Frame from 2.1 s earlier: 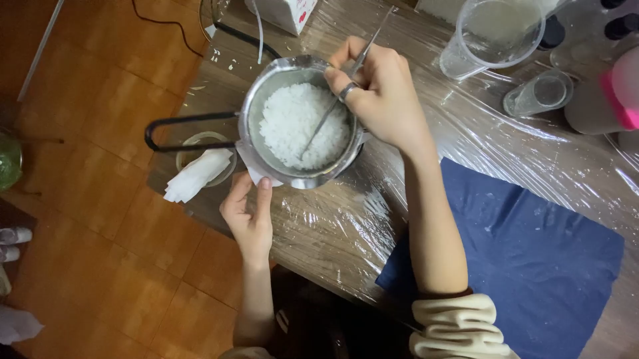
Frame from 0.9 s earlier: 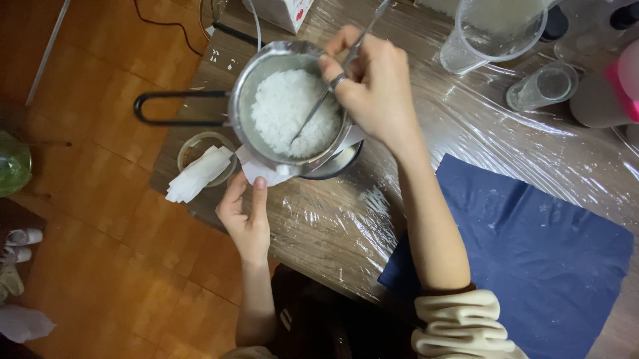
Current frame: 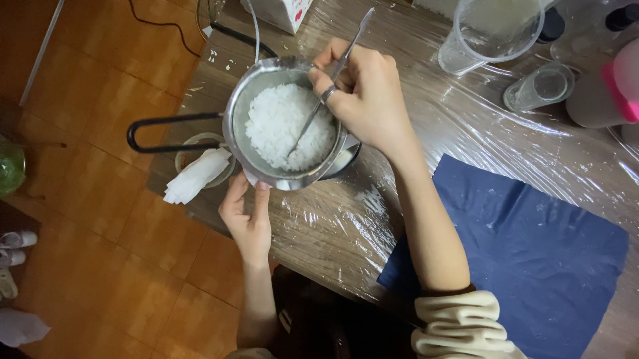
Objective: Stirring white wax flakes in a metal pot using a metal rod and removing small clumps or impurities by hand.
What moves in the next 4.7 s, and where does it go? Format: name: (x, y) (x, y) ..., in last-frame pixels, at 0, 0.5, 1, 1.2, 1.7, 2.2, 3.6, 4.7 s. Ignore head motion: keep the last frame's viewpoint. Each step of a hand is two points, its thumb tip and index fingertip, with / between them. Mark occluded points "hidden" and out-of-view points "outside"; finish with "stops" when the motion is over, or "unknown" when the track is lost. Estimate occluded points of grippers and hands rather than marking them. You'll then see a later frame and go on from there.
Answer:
steel melting pot with black handle: (285, 123) (313, 111) (284, 125) (287, 103) (319, 132) (295, 109) (290, 125) (290, 125)
thin metal stirring rod: (332, 83) (363, 69) (327, 87) (342, 66) (358, 85) (348, 66) (434, 63) (344, 127)
left hand: (264, 181)/(261, 166) (256, 182)/(253, 169) (260, 181)/(257, 171) (260, 182)/(256, 171) (253, 183)/(250, 181) (233, 203)/(251, 216) (290, 128)/(294, 119) (228, 51)/(238, 71)
right hand: (314, 75)/(322, 82) (344, 63)/(353, 71) (310, 77)/(315, 85) (324, 58)/(327, 65) (337, 80)/(344, 87) (326, 63)/(333, 70) outside/(460, 39) (472, 264)/(418, 211)

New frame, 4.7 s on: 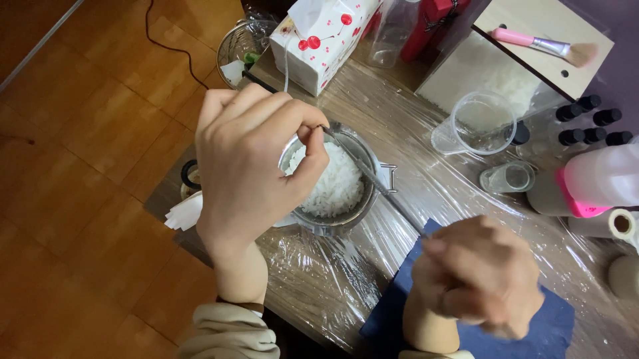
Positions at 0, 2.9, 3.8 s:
thin metal stirring rod: (384, 191) hidden (363, 175)
left hand: (315, 123)/(318, 138) (321, 170)/(310, 186) (302, 161)/(279, 195)

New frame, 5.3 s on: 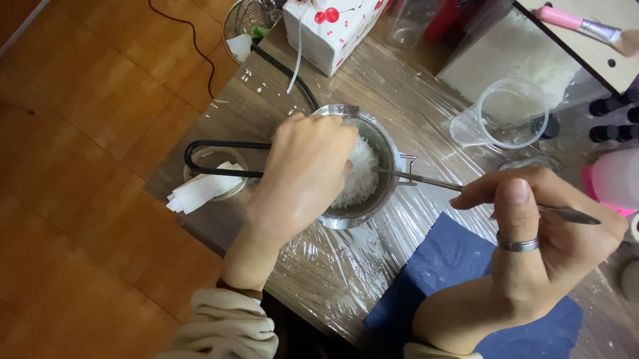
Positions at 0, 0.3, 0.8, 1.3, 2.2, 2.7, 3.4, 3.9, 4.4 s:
thin metal stirring rod: (474, 190) (480, 189) (481, 186) (549, 193) (455, 188) (458, 190) (462, 193) (457, 194) (540, 268)
left hand: (336, 145)/(350, 150) (347, 148)/(354, 165) (347, 147)/(362, 158) (349, 144)/(365, 143) (356, 161)/(356, 160) (353, 155)/(362, 149) (374, 158)/(356, 172) (340, 153)/(339, 165) (319, 149)/(347, 161)
right hand: (516, 181)/(464, 195) (519, 174)/(471, 189) (524, 171)/(471, 183) (627, 215)/(534, 182) (403, 175)/(398, 172) (376, 180)/(374, 165) (390, 174)/(388, 175) (368, 182)/(372, 181) (638, 288)/(597, 220)

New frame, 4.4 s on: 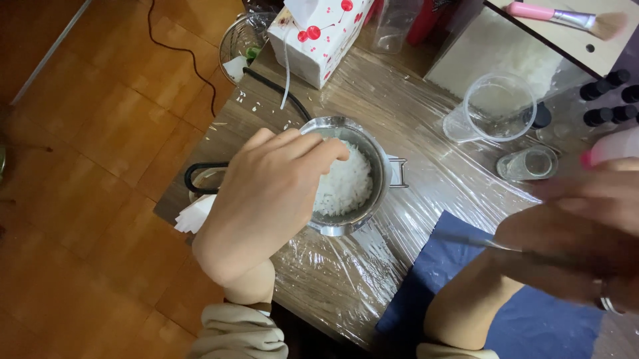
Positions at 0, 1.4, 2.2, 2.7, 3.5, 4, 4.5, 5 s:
thin metal stirring rod: (524, 254) (396, 187) (395, 180) (384, 181) (378, 184) (373, 202) (371, 214) (365, 205)
left hand: (304, 160)/(333, 168) (332, 156)/(293, 179) (335, 159)/(321, 133) (298, 136)/(282, 154) (285, 139)/(273, 166) (298, 143)/(269, 164) stops
right hand: (614, 265)/(576, 203) (375, 184)/(382, 183) (393, 178)/(390, 181) (380, 185)/(370, 179) (376, 188)/(363, 181) (404, 219)/(361, 205) (381, 222)/(361, 218) (384, 216)/(352, 210)

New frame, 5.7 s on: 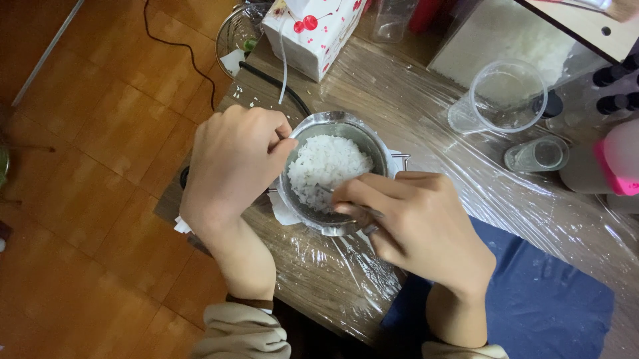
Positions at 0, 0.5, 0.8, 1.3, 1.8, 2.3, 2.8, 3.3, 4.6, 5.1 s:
thin metal stirring rod: (357, 204) (345, 198) (341, 200) (347, 205) (371, 221) (356, 201) (351, 199) (347, 216) (402, 186) (393, 187)
left hand: (283, 139)/(272, 161) (280, 136)/(265, 164) (280, 136)/(269, 162) (280, 138)/(271, 164) (279, 138)/(272, 163) (292, 139)/(281, 155) (288, 140)/(282, 154) (286, 142)/(282, 152) (326, 157)/(336, 164) (322, 166)/(344, 168)
right hand: (366, 210)/(344, 208) (349, 205)/(340, 208) (360, 208)/(334, 205) (373, 223)/(334, 211) (371, 228)/(351, 221) (372, 205)/(344, 203) (374, 210)/(341, 203) (366, 219)/(337, 214) (394, 188)/(388, 190) (382, 185)/(377, 193)

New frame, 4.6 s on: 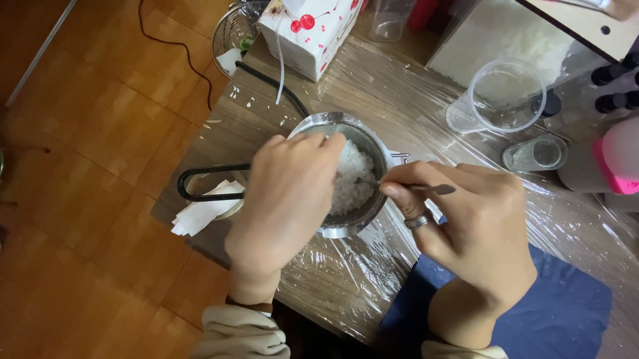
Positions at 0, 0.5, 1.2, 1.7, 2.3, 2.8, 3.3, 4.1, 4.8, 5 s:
thin metal stirring rod: (401, 185) (393, 186) (389, 189) (381, 196) (413, 182) (447, 178) (483, 165) (466, 144) stops
left hand: (324, 156)/(334, 163) (321, 165)/(343, 167) (334, 157)/(340, 166) (338, 168)/(335, 174) (324, 174)/(331, 168) (333, 166)/(336, 175) (350, 165)/(332, 180) (349, 176)/(354, 164) stops
right hand: (393, 187)/(387, 189) (381, 184)/(376, 192) (384, 176)/(378, 189) (378, 185)/(373, 196) (405, 182)/(390, 192) (448, 174)/(418, 186) (499, 169)/(456, 168) (513, 125)/(471, 139) (508, 127)/(465, 141) (508, 129)/(465, 141)

